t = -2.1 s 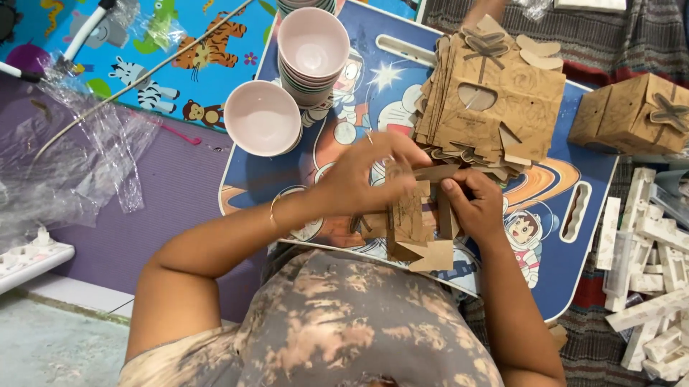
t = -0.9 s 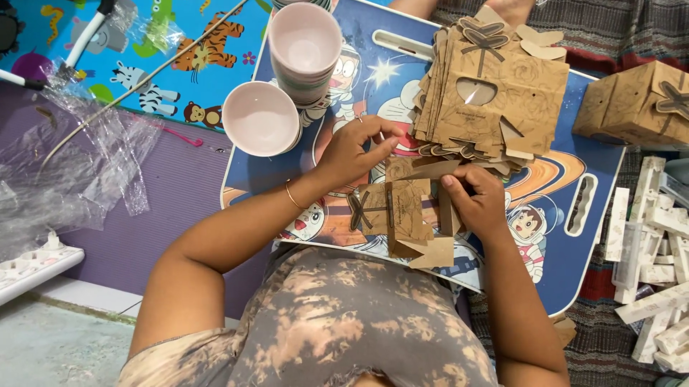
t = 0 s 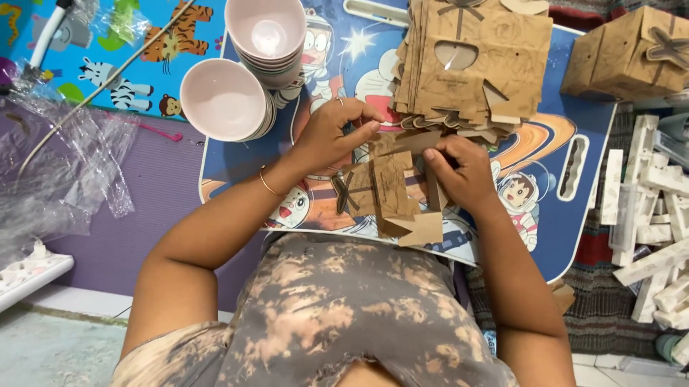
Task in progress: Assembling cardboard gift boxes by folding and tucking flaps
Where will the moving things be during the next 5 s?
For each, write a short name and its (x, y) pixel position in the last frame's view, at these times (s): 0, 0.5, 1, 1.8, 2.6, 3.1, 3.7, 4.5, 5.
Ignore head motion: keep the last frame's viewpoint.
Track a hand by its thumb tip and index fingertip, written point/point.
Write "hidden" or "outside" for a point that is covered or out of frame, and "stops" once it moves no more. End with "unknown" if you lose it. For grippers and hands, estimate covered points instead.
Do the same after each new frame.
left hand: (377, 127)/(384, 123) (386, 145)/(392, 138) (390, 172)/(386, 156) (389, 168)/(388, 153) (390, 167)/(389, 151) (388, 166)/(394, 146) stops

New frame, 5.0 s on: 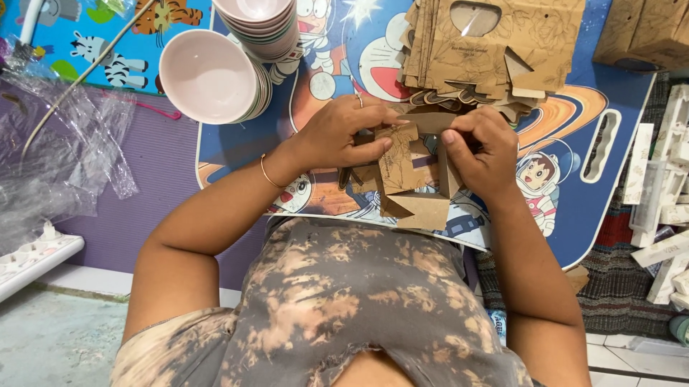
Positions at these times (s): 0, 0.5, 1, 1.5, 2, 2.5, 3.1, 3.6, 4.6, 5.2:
left hand: (394, 145)/(401, 125) (390, 144)/(402, 123) (391, 145)/(405, 123) (394, 146)/(406, 121) (398, 163)/(408, 120) stops
right hand: (448, 132)/(450, 126) (444, 130)/(448, 125) (443, 130)/(448, 127) (444, 130)/(451, 132) (443, 130)/(449, 130) (455, 132)/(459, 122) (394, 235)/(402, 213) (392, 241)/(401, 213) (417, 181)/(422, 178) (415, 180)/(420, 169)

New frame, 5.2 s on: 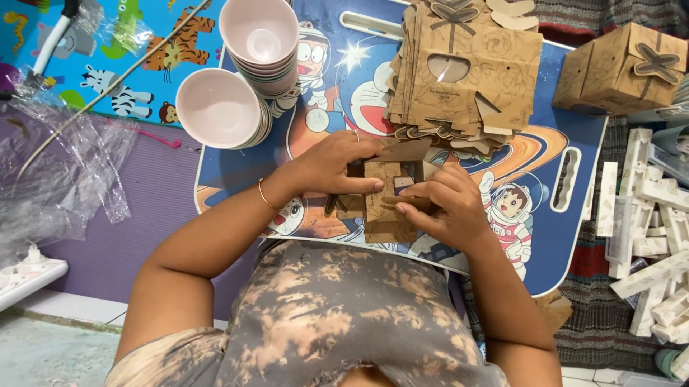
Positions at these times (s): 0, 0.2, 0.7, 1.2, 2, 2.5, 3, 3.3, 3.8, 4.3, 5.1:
right hand: (399, 202)/(403, 192) (398, 201)/(397, 193) (401, 203)/(399, 197) (400, 201)/(403, 196) (410, 198)/(400, 194) (412, 194)/(402, 190) (410, 194)/(402, 190) (408, 195)/(401, 189) (404, 193)/(400, 184) stops

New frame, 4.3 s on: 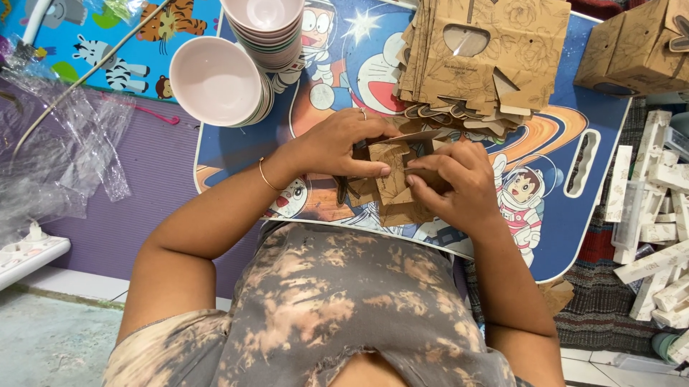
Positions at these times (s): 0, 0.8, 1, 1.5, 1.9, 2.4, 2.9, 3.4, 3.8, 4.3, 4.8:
left hand: (389, 176)/(400, 137) (388, 176)/(401, 137) (390, 178)/(400, 141) (390, 179)/(398, 141) (390, 179)/(398, 140) (391, 178)/(400, 140) (393, 194)/(415, 145) (383, 213)/(419, 139) (382, 210)/(418, 145) stops
right hand: (410, 177)/(412, 163) (411, 178)/(418, 169) (407, 180)/(410, 172) (403, 180)/(405, 173) (412, 174)/(415, 167) (431, 159)/(435, 140) (439, 156)/(430, 142) (442, 154)/(427, 153) (437, 162)/(423, 167) (427, 174)/(421, 168) (442, 161)/(436, 163)

